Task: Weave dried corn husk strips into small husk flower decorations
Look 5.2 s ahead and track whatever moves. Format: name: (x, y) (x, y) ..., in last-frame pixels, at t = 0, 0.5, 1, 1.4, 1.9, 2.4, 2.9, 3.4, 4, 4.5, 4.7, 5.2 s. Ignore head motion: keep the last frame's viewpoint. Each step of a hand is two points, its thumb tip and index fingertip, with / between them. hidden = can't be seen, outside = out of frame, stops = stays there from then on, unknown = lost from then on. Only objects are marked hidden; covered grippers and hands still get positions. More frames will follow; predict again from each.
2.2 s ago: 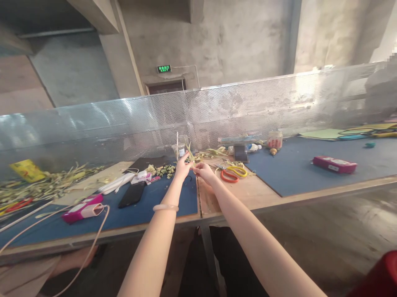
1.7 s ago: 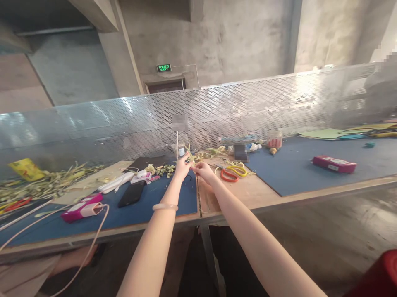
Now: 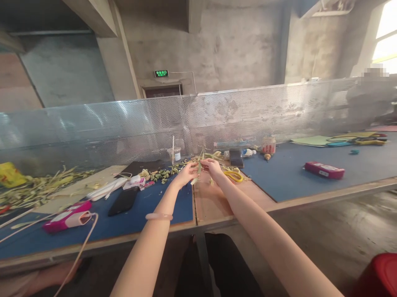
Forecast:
bunch of pale green corn husk strips: (200, 167) (200, 166) (200, 165) (200, 165) (200, 166) (201, 166) (203, 168) (205, 167) (205, 167) (207, 168) (205, 168) (185, 155)
left hand: (200, 175)/(199, 165) (199, 174)/(199, 162) (199, 173)/(200, 160) (199, 174)/(201, 165) (199, 174)/(201, 164) (200, 175)/(203, 168) (202, 179)/(206, 170) (202, 181)/(207, 173) (204, 180)/(207, 173) (206, 183)/(209, 174) (205, 177)/(207, 169) (189, 162)/(188, 154)
right hand: (201, 160)/(200, 159) (201, 160)/(200, 158) (202, 159)/(201, 158) (201, 160)/(200, 159) (201, 160)/(199, 162) (202, 159)/(200, 163) (207, 157)/(204, 159) (210, 154)/(209, 157) (211, 153)/(210, 155) (213, 152)/(211, 153) (211, 153)/(210, 153) (190, 168)/(188, 171)

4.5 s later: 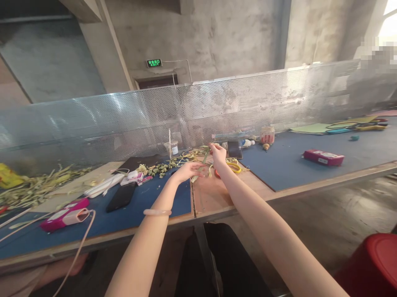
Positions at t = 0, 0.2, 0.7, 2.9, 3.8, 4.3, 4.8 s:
bunch of pale green corn husk strips: (204, 160) (202, 160) (181, 148) (177, 141) (170, 139) stops
scissors with red and yellow handles: (233, 166) (233, 166) (233, 166) (215, 155) (197, 168) hidden hidden
left hand: (203, 176)/(206, 166) (202, 169)/(204, 162) (186, 155)/(184, 147) (184, 146)/(180, 140) stops
right hand: (210, 144)/(208, 145) (208, 145)/(207, 145) (186, 162)/(185, 164) (211, 159)/(216, 159) (194, 172)/(199, 171) unknown

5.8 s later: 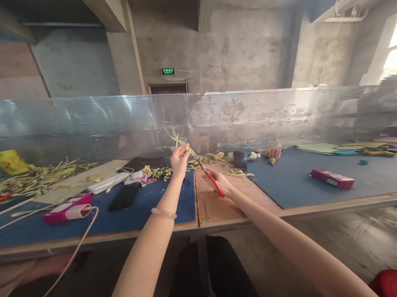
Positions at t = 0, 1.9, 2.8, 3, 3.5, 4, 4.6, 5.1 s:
bunch of pale green corn husk strips: (182, 144) (194, 147) (205, 155) (204, 152) (204, 153) (206, 159) (206, 158) (145, 147)
scissors with red and yellow handles: (210, 177) (240, 181) (249, 183) stops
left hand: (191, 151)/(189, 146) (199, 156)/(199, 148) (206, 162)/(207, 154) (205, 160)/(201, 154) (208, 163)/(208, 168) (208, 165)/(204, 169) (183, 154)/(178, 162) (145, 154)/(150, 159)
right hand: (203, 177)/(210, 181) (238, 179)/(240, 176) (206, 168)/(210, 173) (206, 164)/(210, 169) (206, 164)/(209, 170) (209, 165)/(214, 169) (236, 156)/(241, 162) (268, 156)/(267, 162)

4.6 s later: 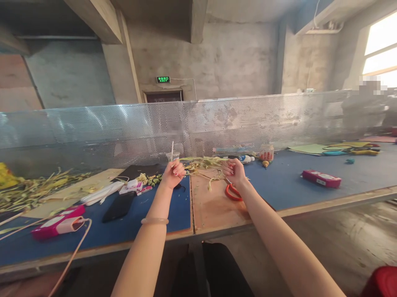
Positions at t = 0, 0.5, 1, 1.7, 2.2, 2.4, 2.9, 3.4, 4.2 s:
bunch of pale green corn husk strips: (200, 164) (139, 156) (188, 156) (203, 161) (203, 162) (203, 162) (204, 163) (207, 166) (210, 174)
left hand: (177, 161)/(172, 170) (140, 162)/(145, 167) (190, 162)/(191, 167) (202, 169)/(202, 172) (202, 170)/(201, 173) (203, 169)/(202, 173) (203, 170)/(205, 173) (208, 176)/(207, 178) (208, 186)/(211, 186)
right hand: (230, 161)/(234, 166) (259, 159)/(259, 165) (218, 162)/(218, 164) (203, 169)/(203, 171) (203, 170)/(204, 173) (203, 170)/(204, 173) (203, 172)/(205, 174) (206, 170)/(203, 170) (213, 165)/(216, 169)

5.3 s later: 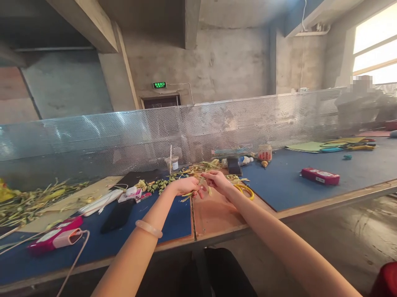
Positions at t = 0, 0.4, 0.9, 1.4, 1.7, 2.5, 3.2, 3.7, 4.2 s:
bunch of pale green corn husk strips: (200, 184) (191, 191) (191, 195) (192, 197) (187, 193) (194, 198) (200, 186) (202, 188) (196, 181)
left hand: (203, 191)/(205, 193) (198, 195)/(197, 201) (197, 195)/(200, 190) (208, 178)/(206, 187) (205, 175)/(201, 180) (199, 169)/(198, 177) (201, 168)/(202, 172) (213, 181)/(214, 188) (201, 172)/(201, 179)
right hand: (204, 174)/(208, 179) (202, 177)/(204, 180) (202, 177)/(203, 180) (203, 176)/(203, 178) (205, 173)/(205, 176) (222, 185)/(224, 187) (200, 203)/(200, 209) (198, 199)/(204, 205) (208, 200)/(201, 205)

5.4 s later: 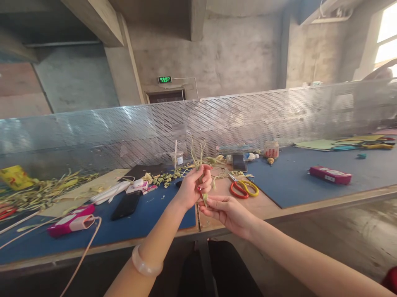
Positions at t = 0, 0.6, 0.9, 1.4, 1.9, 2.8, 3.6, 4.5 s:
bunch of pale green corn husk strips: (203, 190) (205, 182) (205, 175) stops
left hand: (205, 168)/(211, 170) (206, 170)/(215, 169) (215, 187)/(218, 189) (215, 189)/(217, 188) (214, 188)/(216, 187) (213, 187)/(215, 187) (213, 187)/(215, 188) (214, 188)/(215, 193)
right hand: (209, 202)/(202, 203) (211, 200)/(205, 201) (212, 193)/(207, 192) (213, 194)/(208, 194) (213, 194)/(208, 193) (212, 193)/(209, 195) (209, 196)/(209, 200) (212, 198)/(210, 201)

